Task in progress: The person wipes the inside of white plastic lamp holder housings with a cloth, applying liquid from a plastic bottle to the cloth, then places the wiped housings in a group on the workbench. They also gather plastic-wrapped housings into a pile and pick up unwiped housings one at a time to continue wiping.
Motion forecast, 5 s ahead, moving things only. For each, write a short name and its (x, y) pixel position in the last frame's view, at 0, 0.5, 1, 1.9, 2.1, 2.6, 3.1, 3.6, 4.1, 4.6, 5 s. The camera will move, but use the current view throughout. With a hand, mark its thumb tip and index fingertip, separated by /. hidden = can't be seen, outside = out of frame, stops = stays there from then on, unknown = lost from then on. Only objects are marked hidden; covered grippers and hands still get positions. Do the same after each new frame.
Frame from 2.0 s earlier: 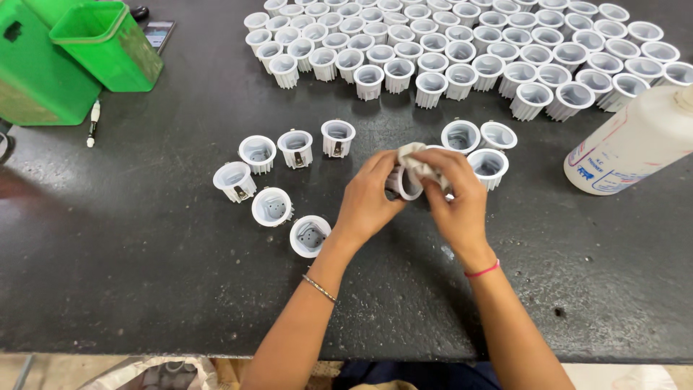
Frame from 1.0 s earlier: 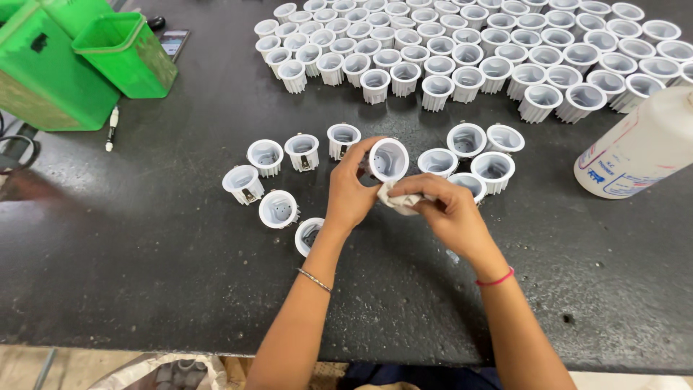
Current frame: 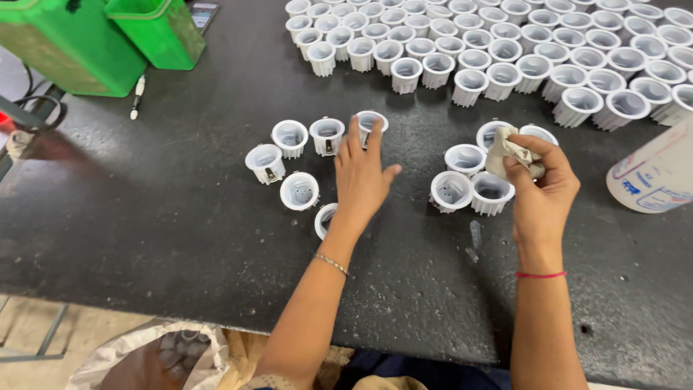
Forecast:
crumpled off-white cloth: (509, 154) (501, 155) (483, 160) (428, 185) (451, 171) (434, 180) (494, 157) stops
white plastic lamp holder housing: (369, 126) (368, 136) (381, 145) (426, 162) (429, 164) (417, 150) (406, 156) (424, 160) stops
white plastic lamp holder housing: (327, 221) (327, 221) (327, 221) (327, 221) (327, 221) (327, 221) (327, 221) (327, 221) (338, 226) (342, 220) (384, 187)
left hand: (399, 169)/(380, 119) (376, 164)/(367, 144) (388, 149)/(375, 141) (435, 185)/(417, 113) (436, 182)/(420, 113) (418, 174)/(402, 109) (413, 178)/(397, 136) (382, 198)/(371, 157) (356, 236)/(356, 195) (352, 207)/(349, 185) (380, 177)/(377, 160)
right hand: (507, 159)/(516, 140) (499, 159)/(507, 142) (482, 163)/(488, 145) (456, 193)/(431, 182) (477, 186)/(452, 169) (446, 190)/(432, 169) (501, 161)/(507, 140) stops

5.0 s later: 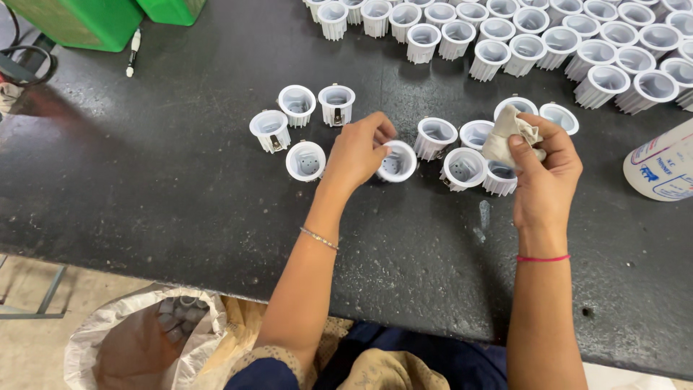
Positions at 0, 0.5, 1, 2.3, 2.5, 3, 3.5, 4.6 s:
crumpled off-white cloth: (509, 135) (502, 136) (442, 152) (543, 127) (555, 127) (554, 126) (550, 126) (494, 137)
white plastic lamp holder housing: (395, 161) (402, 154) (432, 154) (443, 81) (478, 88) (481, 103) stops
white plastic lamp holder housing: (337, 105) (337, 105) (337, 105) (337, 105) (337, 105) (337, 105) (338, 97) (464, 138)
left hand: (388, 151)/(387, 134) (401, 180)/(395, 140) (422, 175)/(432, 134) (445, 96)/(423, 56) (471, 103)/(462, 65) (450, 89)/(435, 77) (358, 108)/(327, 76) (454, 155)/(466, 113)
right hand: (515, 138)/(525, 119) (505, 139)/(513, 120) (465, 170)/(447, 146) (546, 131)/(559, 113) (561, 128)/(575, 112) (559, 128)/(576, 113) (554, 127)/(568, 113) (493, 140)/(502, 120)

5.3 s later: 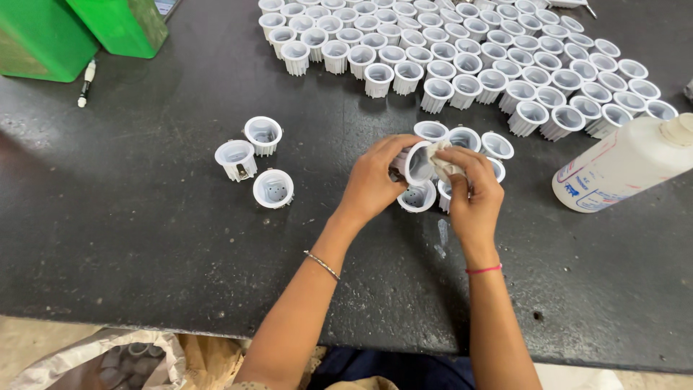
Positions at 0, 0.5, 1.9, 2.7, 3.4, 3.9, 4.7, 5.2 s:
crumpled off-white cloth: (444, 159) (446, 166) (466, 159) (456, 161) (434, 163) (442, 172) (451, 166) (450, 165)
white plastic lamp holder housing: (417, 163) (363, 133) (405, 134) stops
white plastic lamp holder housing: (263, 134) (263, 134) (272, 129) (399, 159) (385, 160) (350, 142) (375, 142) (375, 142)
white plastic lamp holder housing: (273, 188) (273, 188) (273, 188) (273, 188) (273, 188) (273, 188) (291, 183) (347, 174)
left hand: (414, 177)/(418, 139) (378, 150)/(357, 117) (279, 135)/(257, 111) (406, 184)/(403, 138) (391, 186)/(395, 136) (367, 161)/(343, 129) (304, 203)/(296, 160) (353, 198)/(346, 157)
right hand: (456, 176)/(444, 154) (448, 167)/(450, 150) (469, 160)/(476, 144) (456, 161)/(460, 147) (452, 181)/(432, 160) (451, 179)/(435, 157) (455, 169)/(453, 151) (454, 167)/(450, 152)

